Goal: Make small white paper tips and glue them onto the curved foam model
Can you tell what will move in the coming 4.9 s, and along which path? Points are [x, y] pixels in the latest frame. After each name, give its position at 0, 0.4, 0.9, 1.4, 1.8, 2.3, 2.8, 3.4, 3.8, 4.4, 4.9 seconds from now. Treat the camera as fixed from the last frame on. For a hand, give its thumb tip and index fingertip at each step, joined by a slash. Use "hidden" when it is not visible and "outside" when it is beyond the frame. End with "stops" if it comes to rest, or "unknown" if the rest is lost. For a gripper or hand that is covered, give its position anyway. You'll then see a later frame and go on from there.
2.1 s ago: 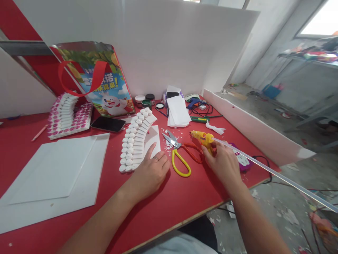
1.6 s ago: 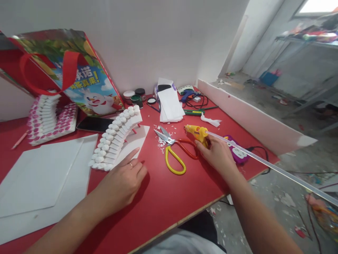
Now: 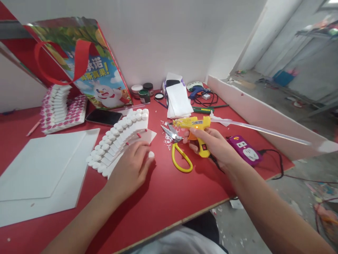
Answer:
yellow hot glue gun: [195, 125] [191, 132] [184, 132] [185, 142] [184, 141] [184, 143] [184, 143] [204, 125] [209, 126] [209, 128] [209, 130]
small white paper tip: [151, 155] [154, 140] [152, 144] [152, 142] [153, 142] [153, 142] [152, 142] [150, 140] [151, 140] stops
left hand: [152, 154]/[152, 153] [158, 141]/[154, 141] [155, 144]/[155, 146] [153, 144]/[151, 145] [152, 144]/[151, 145] [151, 145]/[152, 144] [151, 144]/[151, 143] [153, 142]/[150, 141] [152, 139]/[156, 137] [153, 143]/[156, 142] [152, 144]/[154, 144]
right hand: [188, 127]/[188, 136] [185, 133]/[184, 146] [178, 134]/[179, 148] [178, 143]/[186, 165] [176, 144]/[186, 166] [175, 145]/[188, 166] [176, 145]/[189, 166] [194, 126]/[193, 141] [199, 125]/[202, 139] [200, 132]/[214, 143] [206, 153]/[211, 142]

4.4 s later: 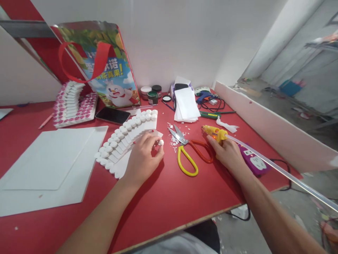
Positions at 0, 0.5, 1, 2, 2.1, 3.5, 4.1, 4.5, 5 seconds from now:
left hand: [161, 145]/[164, 144] [159, 146]/[162, 145] [160, 146]/[158, 147] [159, 150]/[159, 147] [159, 150]/[159, 148] [160, 150]/[159, 152] [158, 150]/[159, 146] stops
right hand: [207, 137]/[220, 149] [213, 158]/[218, 148] [165, 148]/[165, 146] [158, 133]/[159, 132] [157, 133]/[159, 132] [158, 132]/[158, 133] [161, 130]/[160, 128] [161, 130]/[159, 127] [156, 130]/[158, 133]

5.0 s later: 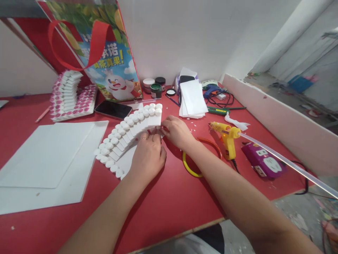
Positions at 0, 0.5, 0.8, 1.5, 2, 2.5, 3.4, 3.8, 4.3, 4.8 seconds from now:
curved white foam model: [129, 135] [129, 135] [129, 135] [129, 135] [129, 135] [129, 135] [135, 149] [134, 149] [99, 144] [40, 146]
left hand: [161, 144]/[161, 143] [161, 145]/[161, 142] [160, 146]/[160, 145] [158, 146]/[160, 146] [127, 170]/[126, 159] unknown
right hand: [160, 126]/[161, 129] [161, 127]/[162, 130] [164, 126]/[163, 124] [168, 124]/[163, 122] [187, 112]/[180, 110] [174, 142]/[168, 143] [170, 166]/[162, 163] [173, 164]/[159, 160] [172, 160]/[164, 159] [170, 159]/[165, 159]

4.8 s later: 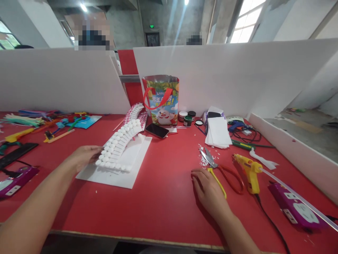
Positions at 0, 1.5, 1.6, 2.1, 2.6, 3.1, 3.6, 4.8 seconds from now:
yellow and red scissors: [217, 169] [217, 169] [217, 169] [217, 169] [217, 169] [213, 170] [217, 172] [174, 151]
stack of white tissues: [218, 133] [214, 133] [214, 132] [184, 141] [173, 158] [173, 161] hidden [170, 158]
left hand: [104, 144]/[102, 147] [187, 168]/[184, 177] [187, 168]/[183, 176] [161, 140]/[170, 145] [177, 153]/[169, 140] [173, 151]/[164, 139] unknown
right hand: [195, 176]/[190, 175] [216, 126]/[220, 126] [216, 127]/[220, 127] [188, 140]/[189, 134] [176, 159]/[177, 151] [217, 180]/[220, 168] [218, 181]/[219, 168] [189, 138]/[188, 135]

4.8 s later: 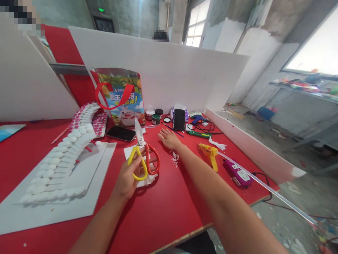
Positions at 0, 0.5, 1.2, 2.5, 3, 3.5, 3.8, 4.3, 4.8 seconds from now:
yellow and red scissors: [143, 152] [147, 156] [146, 158] [146, 157] [153, 150] [167, 140] [173, 136] stops
stack of white tissues: [138, 164] [138, 164] [138, 164] [138, 164] [138, 164] [141, 164] [152, 165] [157, 158] [156, 161]
left hand: [144, 154]/[145, 144] [148, 157]/[150, 149] [147, 156]/[148, 147] [145, 156]/[147, 149] [144, 155]/[151, 148] [143, 159]/[138, 149] [149, 159]/[144, 149] [141, 148]/[134, 143] [140, 148]/[139, 146]
right hand: [159, 136]/[158, 132] [173, 185]/[174, 169] [189, 207]/[202, 186] [197, 191]/[195, 183] [163, 152]/[163, 147] unknown

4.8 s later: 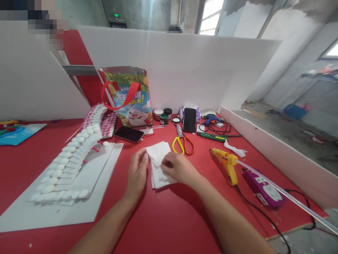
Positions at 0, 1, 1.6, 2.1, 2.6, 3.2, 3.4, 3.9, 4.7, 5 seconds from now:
right hand: [164, 166]/[164, 170] [168, 145]/[163, 150] [163, 163]/[163, 166] [164, 162]/[163, 166] [167, 167]/[166, 168] [167, 154]/[171, 152] [168, 153]/[171, 152] [169, 155]/[171, 155] [163, 160]/[165, 163] [165, 155]/[168, 156]

